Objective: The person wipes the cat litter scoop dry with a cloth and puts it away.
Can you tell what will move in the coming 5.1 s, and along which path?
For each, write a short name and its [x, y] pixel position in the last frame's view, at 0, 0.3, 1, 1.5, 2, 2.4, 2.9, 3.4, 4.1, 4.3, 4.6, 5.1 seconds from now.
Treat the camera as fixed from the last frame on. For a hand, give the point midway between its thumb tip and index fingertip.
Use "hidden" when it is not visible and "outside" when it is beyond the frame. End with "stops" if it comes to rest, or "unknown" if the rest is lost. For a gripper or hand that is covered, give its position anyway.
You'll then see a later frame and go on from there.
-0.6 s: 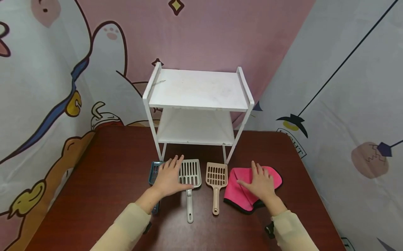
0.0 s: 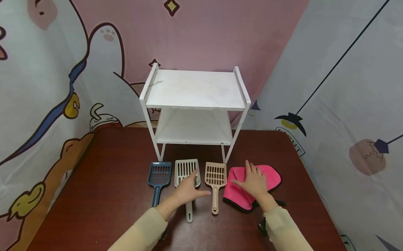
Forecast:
beige litter scoop: [215, 181] [215, 181] [215, 181] [215, 181] [215, 178] [211, 175] [211, 173] [212, 172] [216, 180] [216, 179] [217, 179] [212, 179]
pink cloth with black trim: [247, 188] [247, 188] [247, 188] [247, 187] [248, 188] [244, 187] [241, 180] [236, 177] [232, 190] [233, 189] [233, 190] [246, 182]
left hand: [208, 181] [212, 186] [219, 195] [220, 201] [215, 194] [207, 189] [204, 185] [206, 185] [211, 189] [212, 189] [212, 189] [202, 189]
right hand: [244, 171] [243, 170] [243, 170] [243, 171] [245, 174] [249, 170] [254, 167] [251, 162] [235, 168] [238, 166] [239, 167] [255, 161]

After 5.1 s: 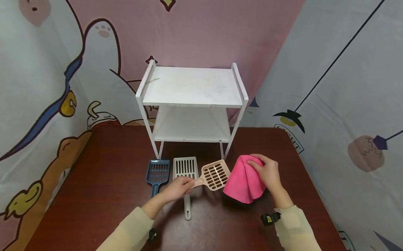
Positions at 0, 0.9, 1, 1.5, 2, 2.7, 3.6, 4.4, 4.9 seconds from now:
beige litter scoop: [210, 177] [211, 179] [213, 179] [213, 178] [210, 180] [211, 175] [208, 169] [211, 180] [213, 180]
pink cloth with black trim: [244, 180] [226, 190] [226, 190] [237, 185] [233, 184] [247, 176] [229, 179] [238, 173] [236, 181]
left hand: [201, 187] [208, 187] [209, 187] [204, 186] [200, 186] [199, 182] [201, 179] stops
right hand: [253, 159] [223, 175] [223, 176] [235, 171] [230, 166] [254, 156] [232, 161] [239, 158] [234, 164]

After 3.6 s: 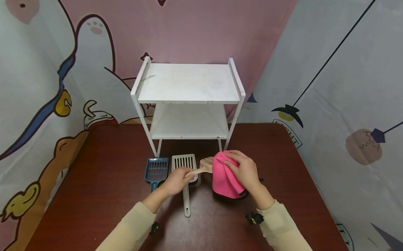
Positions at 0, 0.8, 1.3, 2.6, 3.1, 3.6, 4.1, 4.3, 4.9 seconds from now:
beige litter scoop: [206, 167] [210, 177] [211, 177] [210, 171] [209, 148] [212, 139] [212, 129] [214, 119] [214, 102]
pink cloth with black trim: [227, 176] [237, 170] [234, 178] [241, 178] stops
left hand: [199, 177] [199, 177] [201, 177] [196, 173] [193, 162] [196, 158] [198, 148] [199, 141] [205, 124]
right hand: [230, 158] [237, 155] [232, 161] [245, 158] [249, 158] stops

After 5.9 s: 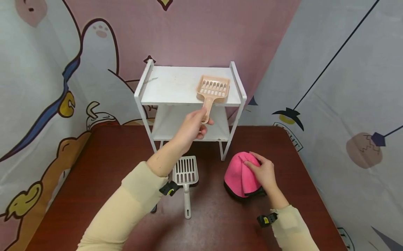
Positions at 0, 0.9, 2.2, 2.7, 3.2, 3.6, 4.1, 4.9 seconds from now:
beige litter scoop: [212, 94] [215, 89] [220, 80] stops
left hand: [214, 112] [218, 108] [229, 96] [229, 92] [220, 100] [202, 128] [184, 157] [187, 190]

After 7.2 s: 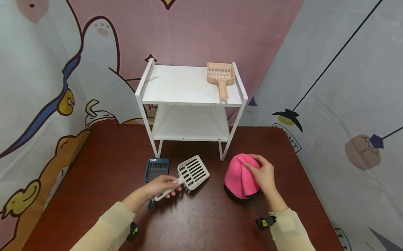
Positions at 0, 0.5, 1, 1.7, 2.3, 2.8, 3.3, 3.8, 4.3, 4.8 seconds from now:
white litter scoop: [187, 177] [193, 182] [197, 185] [203, 183] [204, 184] [197, 184] [199, 183] [192, 171] [193, 169] [196, 169]
pink cloth with black trim: [243, 176] [230, 174] [208, 182] [222, 181] [234, 178] [218, 178] [226, 183] [219, 179] [230, 178] [238, 174]
left hand: [184, 185] [189, 188] [199, 188] [202, 188] [198, 189] [197, 187] [195, 189] [188, 179] [185, 178] [184, 177]
right hand: [251, 159] [240, 155] [212, 168] [222, 166] [238, 159] [217, 162] [224, 165] [226, 164] [235, 162] [246, 158]

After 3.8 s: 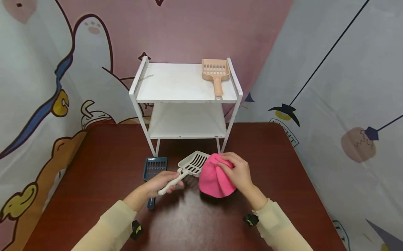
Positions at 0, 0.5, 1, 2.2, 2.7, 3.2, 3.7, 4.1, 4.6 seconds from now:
white litter scoop: [189, 169] [189, 167] [193, 166] [196, 170] [197, 179] [200, 178] [193, 169] [194, 152] [182, 127]
pink cloth with black trim: [217, 176] [227, 174] [235, 170] [225, 181] [223, 175] [219, 179] [238, 175] stops
left hand: [185, 177] [183, 176] [182, 175] [186, 176] [189, 182] [193, 181] [182, 174] [180, 165] [175, 149]
right hand: [223, 161] [232, 159] [243, 155] [227, 163] [223, 159] [217, 160] [237, 158] stops

